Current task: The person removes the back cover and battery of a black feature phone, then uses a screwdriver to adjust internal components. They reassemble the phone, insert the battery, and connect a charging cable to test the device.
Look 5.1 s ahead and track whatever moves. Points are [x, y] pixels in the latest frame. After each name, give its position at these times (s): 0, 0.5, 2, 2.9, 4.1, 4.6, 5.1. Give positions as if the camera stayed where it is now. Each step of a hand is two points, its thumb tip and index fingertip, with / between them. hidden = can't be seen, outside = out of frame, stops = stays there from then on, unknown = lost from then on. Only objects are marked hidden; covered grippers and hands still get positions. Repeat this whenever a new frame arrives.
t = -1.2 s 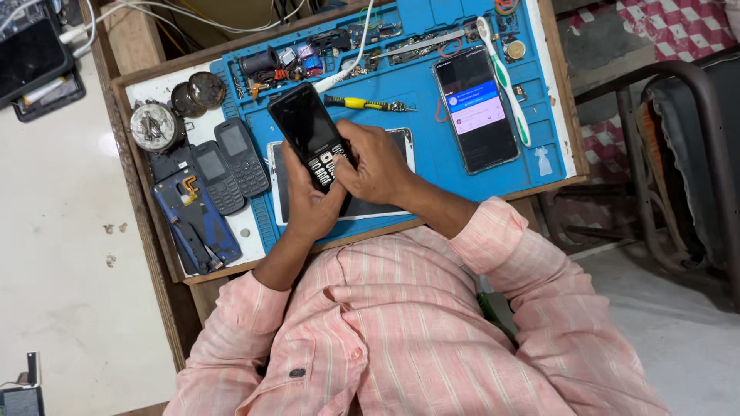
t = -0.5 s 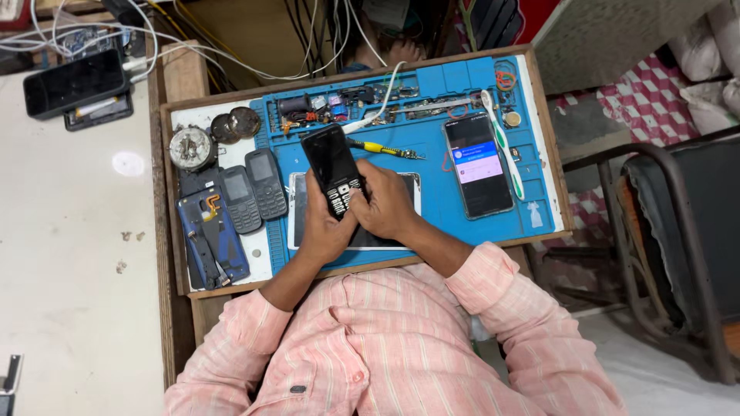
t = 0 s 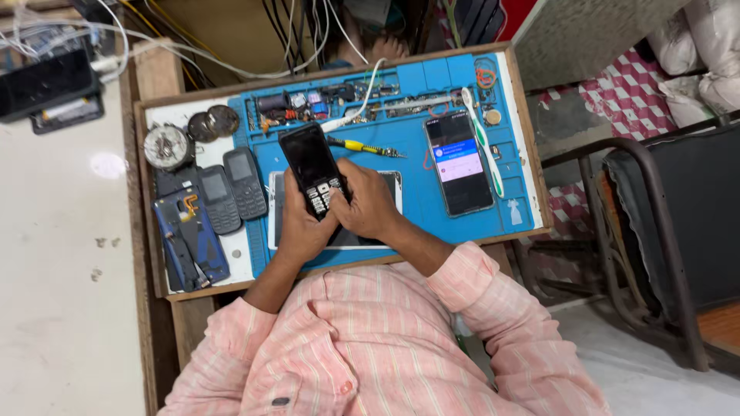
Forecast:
left hand: [340, 198]/[317, 167] [342, 199]/[316, 163] [341, 202]/[313, 162] [341, 206]/[277, 151] [341, 204]/[290, 153] stops
right hand: [333, 191]/[338, 181] [332, 191]/[339, 184] [333, 195]/[337, 185] [331, 190]/[326, 174] [355, 191]/[338, 180] stops

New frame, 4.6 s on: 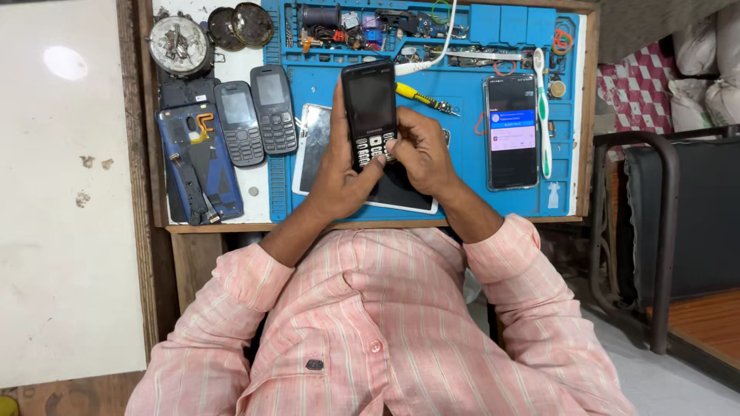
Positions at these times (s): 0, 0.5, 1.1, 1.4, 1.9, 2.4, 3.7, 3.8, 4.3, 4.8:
black feature phone with white keys: [372, 114] [372, 118] [370, 116] [373, 115] [373, 117] [371, 120] [369, 120] [373, 117] [381, 128] [386, 138]
white charging cable: [436, 60] [436, 60] [436, 60] [436, 60] [436, 60] [436, 60] [436, 60] [436, 60] [436, 60] [446, 82]
left hand: [380, 155]/[337, 82] [377, 158]/[338, 86] [373, 160]/[335, 88] [374, 161]/[338, 88] [378, 158]/[339, 86] [382, 157]/[340, 87] [370, 138]/[358, 101] [371, 139]/[367, 110] [363, 139]/[362, 100] [373, 148]/[367, 107]
right hand: [394, 144]/[377, 129] [395, 145]/[377, 131] [392, 146]/[385, 140] [392, 146]/[378, 131] [394, 145]/[378, 132] [396, 146]/[378, 136] [388, 137]/[385, 122] [393, 130]/[392, 116] [407, 112]/[410, 94] [415, 115]/[422, 104]

